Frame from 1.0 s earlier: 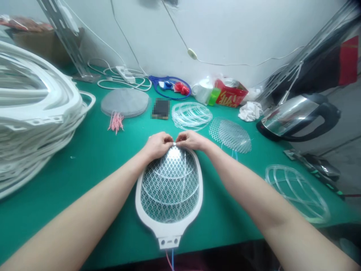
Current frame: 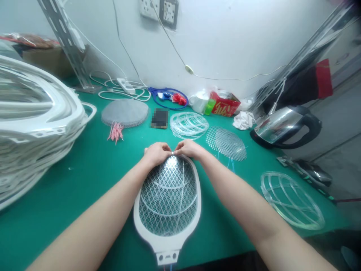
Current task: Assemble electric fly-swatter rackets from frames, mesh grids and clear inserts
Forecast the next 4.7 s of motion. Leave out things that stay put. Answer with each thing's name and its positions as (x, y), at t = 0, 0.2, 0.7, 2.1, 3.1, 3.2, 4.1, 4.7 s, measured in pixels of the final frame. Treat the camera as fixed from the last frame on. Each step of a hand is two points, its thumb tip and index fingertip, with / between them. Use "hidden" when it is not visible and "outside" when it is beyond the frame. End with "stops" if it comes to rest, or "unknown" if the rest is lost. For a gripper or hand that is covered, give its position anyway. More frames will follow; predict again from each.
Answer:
white racket head with mesh: (168, 202) (167, 200) (168, 199) (163, 202) (146, 186) (140, 194) (114, 229) (84, 226)
left hand: (172, 152)/(170, 153) (173, 152)/(170, 153) (171, 153)/(171, 152) (159, 158)/(157, 156) (145, 201)/(152, 183) (137, 214)/(151, 184) (90, 251)/(107, 251) (56, 245)/(88, 232)
right hand: (175, 154)/(175, 154) (175, 154)/(177, 153) (174, 153)/(172, 154) (177, 157)/(181, 155) (165, 193)/(165, 189) (164, 195)/(162, 194) (134, 246)/(132, 249) (106, 238)/(98, 234)

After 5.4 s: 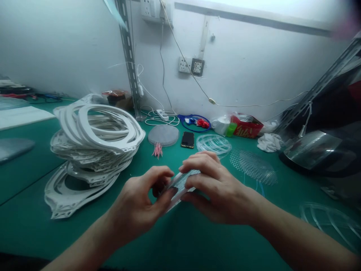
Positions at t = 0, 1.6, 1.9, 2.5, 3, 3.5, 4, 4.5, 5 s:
white racket head with mesh: (179, 188) (180, 190) (181, 205) (188, 204) (193, 204) (189, 198) (189, 195) (193, 201) (194, 218)
left hand: (172, 190)/(174, 181) (172, 194)/(172, 195) (175, 213)/(181, 208) unknown
right hand: (187, 197)/(185, 192) (182, 203)/(182, 196) (190, 214)/(189, 210) unknown

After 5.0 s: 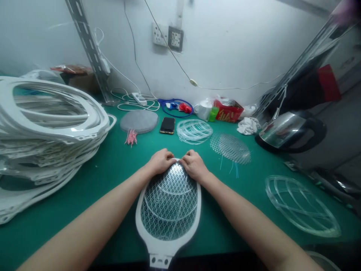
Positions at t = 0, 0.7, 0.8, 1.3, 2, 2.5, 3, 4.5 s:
white racket head with mesh: (169, 205) (169, 205) (169, 207) (169, 208) (174, 201) (176, 201) (176, 204) (177, 197)
left hand: (178, 159)/(174, 161) (178, 159)/(176, 162) (180, 160)/(177, 162) (180, 161)/(178, 162) (172, 159)/(169, 157) (174, 159)/(171, 159) (179, 158)/(175, 160) (174, 147)/(170, 157)
right hand: (180, 161)/(181, 162) (181, 162)/(181, 164) (181, 161)/(182, 164) (180, 164)/(182, 164) (191, 167)/(192, 165) (183, 161)/(181, 160) (181, 162)/(184, 160) (188, 153)/(190, 155)

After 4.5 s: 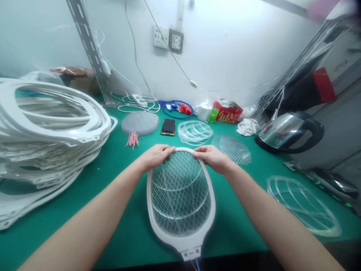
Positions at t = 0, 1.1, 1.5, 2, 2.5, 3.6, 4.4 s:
white racket head with mesh: (181, 197) (170, 170) (169, 167) (166, 166) (165, 163) (177, 178) (183, 172)
left hand: (177, 148)/(173, 157) (155, 171)/(158, 161) (148, 167)/(146, 163) (143, 166)/(142, 161) unknown
right hand: (191, 154)/(193, 155) (192, 175)/(184, 161) (195, 171)/(190, 155) (191, 169)/(188, 161) (208, 161)/(203, 158) (195, 186)/(187, 174) (201, 176)/(193, 165)

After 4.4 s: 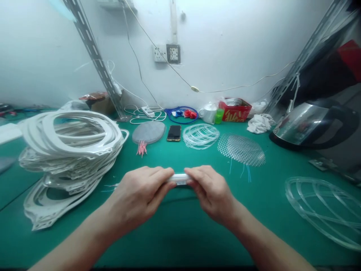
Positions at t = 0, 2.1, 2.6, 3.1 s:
white racket head with mesh: (177, 180) (163, 193) (145, 185) (159, 190)
left hand: (172, 185)/(173, 179) (133, 171)/(140, 175) (146, 178)/(150, 177) (131, 145)/(143, 142)
right hand: (194, 183)/(186, 172) (211, 158)/(198, 147) (206, 167)/(192, 144) (192, 208)/(187, 199)

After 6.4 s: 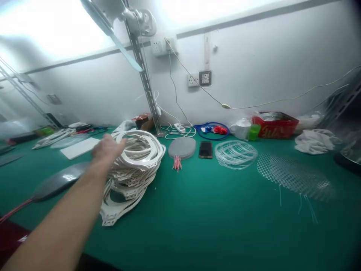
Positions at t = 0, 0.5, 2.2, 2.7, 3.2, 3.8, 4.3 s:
white plastic racket frame: (138, 148) (136, 149) (247, 219) (246, 214) stops
white plastic racket frame: hidden (133, 153) hidden (205, 182) stops
metal mesh grid with blue wire: (294, 177) (294, 177) (294, 177) (295, 165) (296, 166) stops

